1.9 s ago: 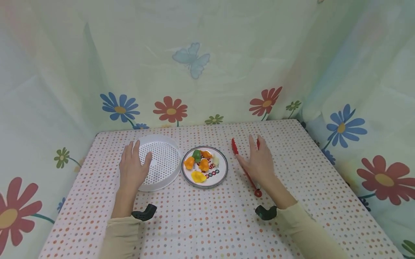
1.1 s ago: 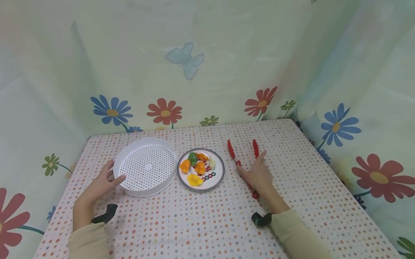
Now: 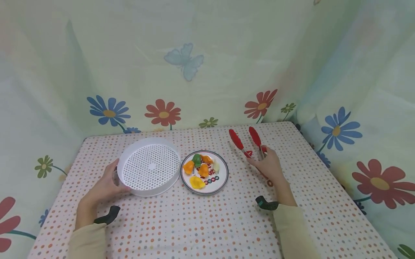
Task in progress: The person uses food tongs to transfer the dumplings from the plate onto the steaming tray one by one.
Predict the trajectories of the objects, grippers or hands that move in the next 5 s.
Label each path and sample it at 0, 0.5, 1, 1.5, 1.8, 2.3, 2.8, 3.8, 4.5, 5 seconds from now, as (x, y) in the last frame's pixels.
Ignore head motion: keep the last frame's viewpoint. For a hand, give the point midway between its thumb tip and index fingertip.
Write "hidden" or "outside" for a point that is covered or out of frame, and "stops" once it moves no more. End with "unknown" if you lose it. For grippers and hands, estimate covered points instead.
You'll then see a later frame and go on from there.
red food tongs: (254, 151) (240, 143) (229, 155) (216, 161) (214, 162) (214, 162) (215, 164) (213, 160) (157, 162) (148, 165)
small orange dumpling: (189, 168) (189, 168) (189, 168) (189, 168) (189, 168) (189, 168) (190, 166) (195, 161) (146, 159) (143, 167)
right hand: (264, 152) (249, 149) (236, 165) (225, 168) (224, 169) (225, 168) (224, 169) (230, 163) (175, 161) (169, 162)

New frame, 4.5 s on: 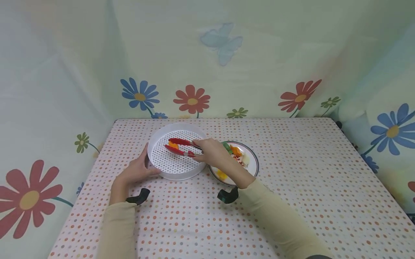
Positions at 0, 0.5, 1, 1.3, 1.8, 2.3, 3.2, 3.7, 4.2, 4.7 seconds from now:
red food tongs: (193, 149) (187, 150) (237, 139) (250, 140) (279, 147) (278, 161) (277, 159) (226, 145) (197, 148) (197, 150)
small orange dumpling: (173, 146) (169, 154) stops
white dumpling: (246, 160) (246, 160) (246, 160) (246, 160) (246, 160) (246, 160) (247, 156) (198, 138) (176, 147) (176, 149)
right hand: (201, 151) (196, 151) (248, 138) (262, 139) (285, 151) (287, 163) (286, 161) (237, 149) (206, 151) (208, 152)

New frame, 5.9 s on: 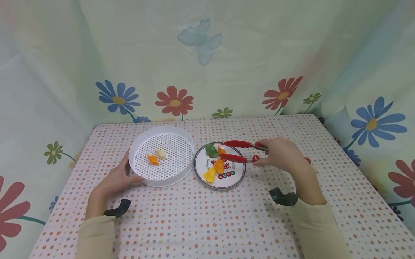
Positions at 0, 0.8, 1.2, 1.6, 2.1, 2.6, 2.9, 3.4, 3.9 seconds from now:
red food tongs: (254, 153) (249, 156) (248, 156) (248, 155) (251, 144) (195, 143) (188, 145) stops
small orange dumpling: (220, 150) (221, 151) (220, 152) (220, 152) (218, 134) (169, 140) (165, 144) stops
right hand: (265, 155) (260, 159) (259, 158) (259, 158) (259, 148) (206, 147) (199, 148) stops

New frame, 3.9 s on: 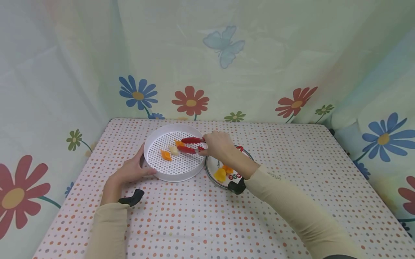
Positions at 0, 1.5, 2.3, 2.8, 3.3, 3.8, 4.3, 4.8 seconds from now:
red food tongs: (201, 145) (262, 164) (266, 161) (269, 160) (260, 164) (263, 163) (270, 162) (271, 150)
round orange dumpling: (228, 170) (228, 170) (228, 170) (228, 170) (232, 162) (235, 159) (241, 157) (241, 138)
right hand: (211, 149) (272, 165) (277, 163) (280, 162) (271, 166) (275, 164) (282, 165) (281, 154)

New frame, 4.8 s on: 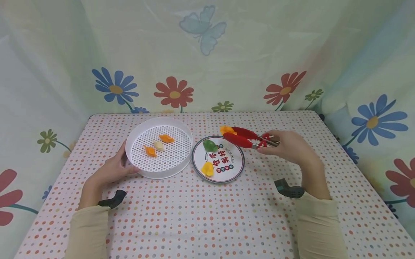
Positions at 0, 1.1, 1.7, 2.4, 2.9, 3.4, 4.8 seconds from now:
red food tongs: (259, 141) (193, 131) (190, 134) (189, 134) (224, 123) (243, 150) (236, 152)
round orange dumpling: (228, 130) (173, 129) (172, 133) stops
right hand: (269, 145) (204, 136) (200, 139) (201, 139) (233, 128) (254, 151) (246, 153)

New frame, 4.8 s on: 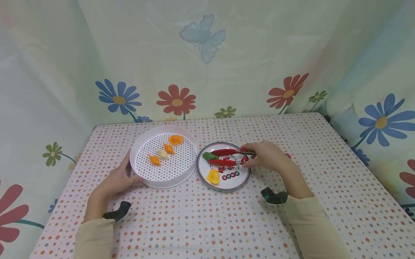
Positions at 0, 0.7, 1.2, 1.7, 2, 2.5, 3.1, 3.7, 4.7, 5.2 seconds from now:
red food tongs: (241, 158) (246, 152) (208, 149) (182, 161) (184, 163) (187, 161) (196, 153) (241, 162) (252, 165) (249, 166)
green dumpling: (209, 156) (213, 150) (173, 149) (154, 170) (157, 171) (159, 170) (164, 168) stops
yellow dumpling: (213, 176) (213, 176) (213, 176) (213, 176) (213, 176) (213, 176) (213, 176) (213, 176) (220, 165) (221, 164)
right hand: (252, 158) (256, 153) (220, 152) (193, 164) (196, 163) (197, 162) (208, 153) (253, 165) (265, 167) (260, 169)

